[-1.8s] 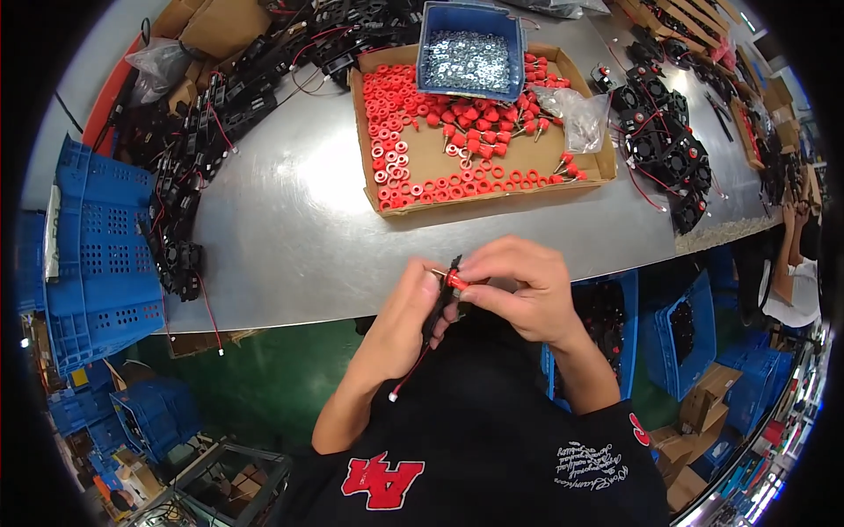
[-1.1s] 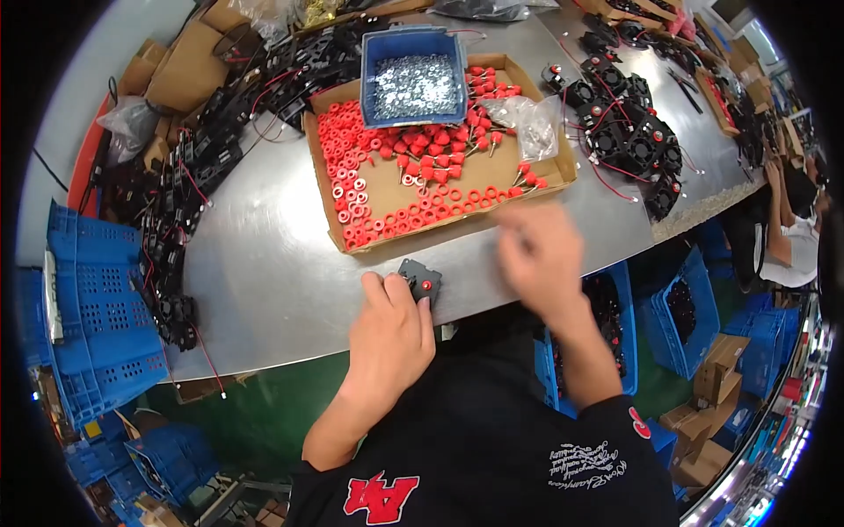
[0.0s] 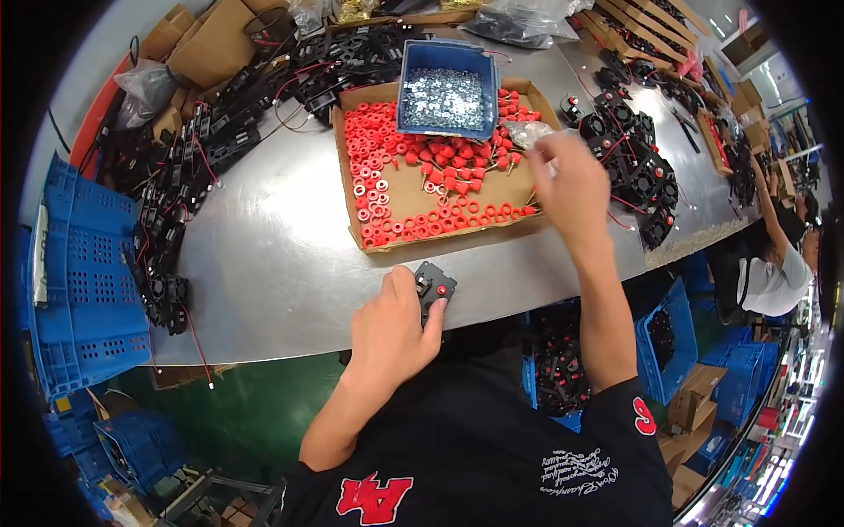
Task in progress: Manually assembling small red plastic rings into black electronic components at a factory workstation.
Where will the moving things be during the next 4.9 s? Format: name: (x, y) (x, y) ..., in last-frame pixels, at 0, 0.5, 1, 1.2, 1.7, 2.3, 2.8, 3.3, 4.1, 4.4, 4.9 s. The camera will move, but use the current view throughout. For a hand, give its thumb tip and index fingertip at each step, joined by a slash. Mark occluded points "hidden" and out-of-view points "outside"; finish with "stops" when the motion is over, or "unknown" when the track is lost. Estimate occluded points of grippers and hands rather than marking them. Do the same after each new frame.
red plastic ring: hidden (466, 212) (442, 290) (442, 289) (443, 289) (444, 291) (446, 290) (445, 291) hidden hidden hidden
right hand: (539, 152)/(546, 155) (472, 212)/(480, 209) (501, 219)/(503, 211) (556, 161)/(559, 158) (552, 161)/(555, 156) (452, 290)/(452, 281) (457, 212)/(456, 204) (476, 107)/(474, 112) (459, 293)/(451, 285) (459, 302)/(455, 290) (467, 304)/(456, 289)

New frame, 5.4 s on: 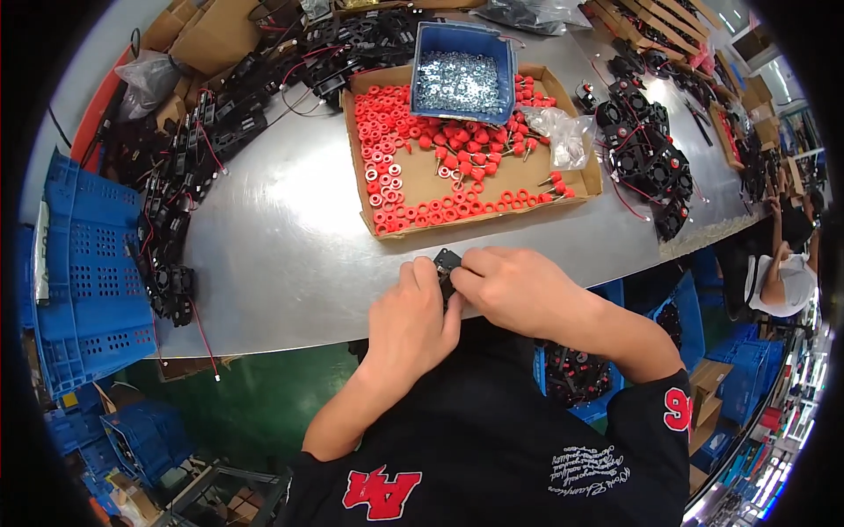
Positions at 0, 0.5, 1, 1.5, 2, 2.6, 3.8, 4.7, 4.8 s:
black fan component with red wire: hidden hidden hidden hidden hidden hidden (207, 126) (448, 310) (441, 303)
left hand: (457, 298)/(428, 283) (458, 295)/(427, 282) (460, 294)/(429, 283) (457, 297)/(430, 283) (463, 295)/(434, 282) (466, 293)/(434, 275) (233, 141)/(232, 134) (444, 342)/(436, 260) (441, 333)/(427, 251)
right hand: (472, 299)/(476, 287) (475, 280)/(466, 272) (465, 278)/(466, 277) (478, 297)/(475, 282) (484, 293)/(482, 275) (483, 288)/(480, 255) (581, 238)/(584, 223) (434, 296)/(425, 276) (458, 276)/(441, 264)

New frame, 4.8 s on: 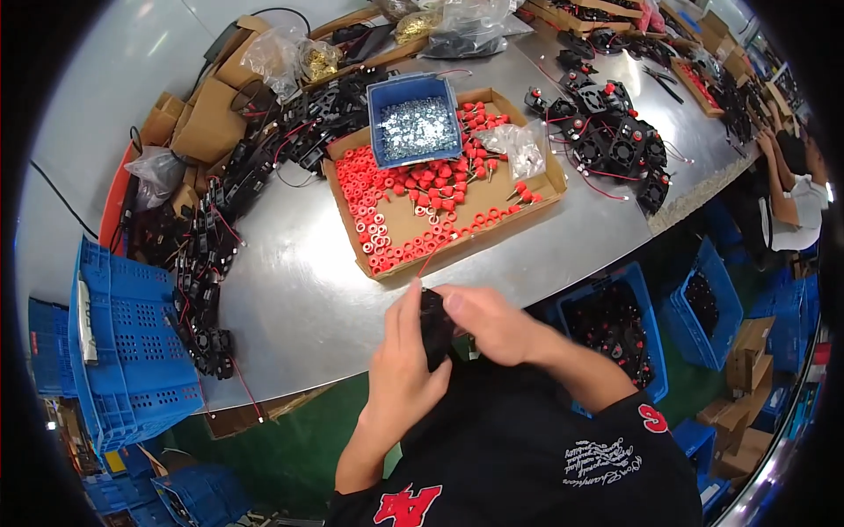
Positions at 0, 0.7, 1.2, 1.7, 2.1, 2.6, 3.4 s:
black fan component with red wire: (434, 327) (396, 336) (382, 346) stops
left hand: (444, 354)/(411, 284) (420, 335)/(416, 319) (415, 336)/(408, 328) stops
right hand: (439, 299)/(428, 293) (480, 219)/(478, 205) (443, 235)/(444, 230) (431, 223)/(430, 216) (396, 213)/(390, 206) (389, 222)/(394, 211) (438, 201)/(428, 187)

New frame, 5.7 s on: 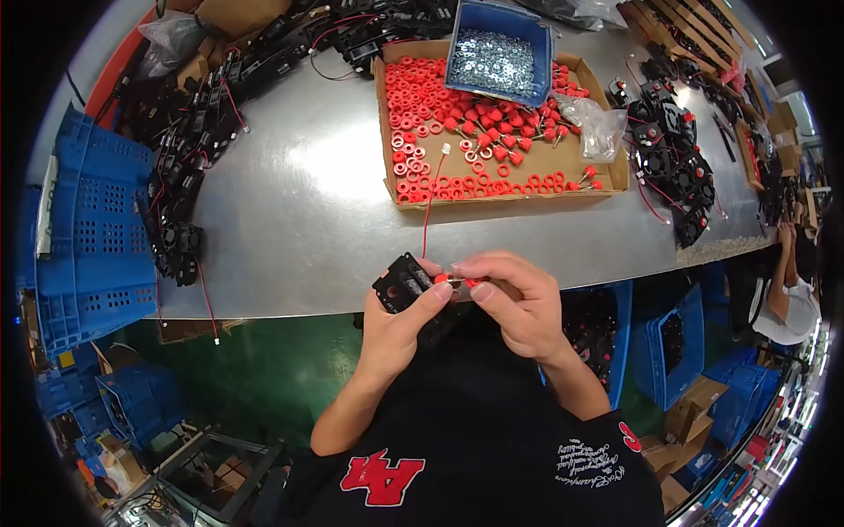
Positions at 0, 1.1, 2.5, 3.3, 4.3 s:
black fan component with red wire: (404, 286) (456, 290) (465, 269) (469, 263) (481, 262)
red knob screw: (444, 281) (483, 282) (475, 265) (479, 265) (489, 264)
left hand: (445, 285)/(440, 271) (489, 334)/(459, 245) (481, 285)/(447, 256) (477, 285)/(441, 250) (485, 286)/(452, 258)
right hand: (478, 288)/(463, 271) (493, 290)/(486, 268) (492, 279)/(504, 255) (563, 168)/(565, 158) (543, 191)/(557, 187)

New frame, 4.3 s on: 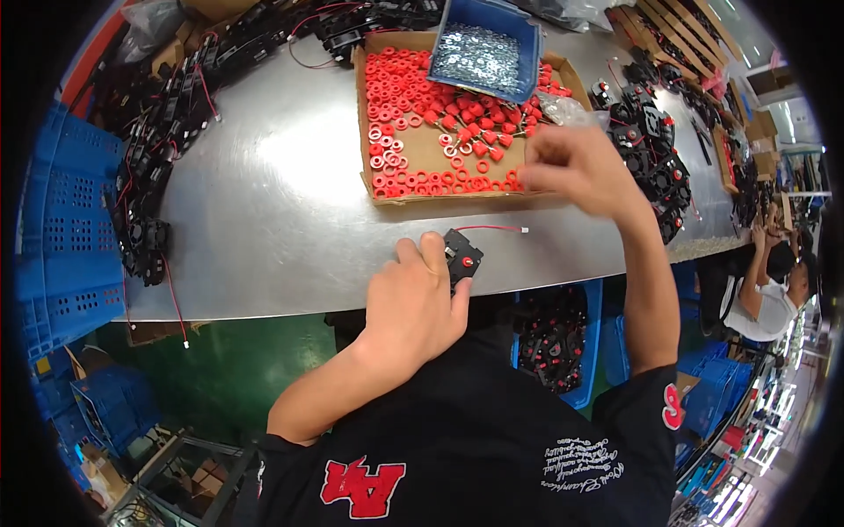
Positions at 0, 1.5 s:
red plastic ring: (522, 175) (466, 262)
left hand: (463, 283)/(429, 254) (447, 265)/(422, 257)
right hand: (525, 189)/(539, 184) (577, 170)/(582, 157)

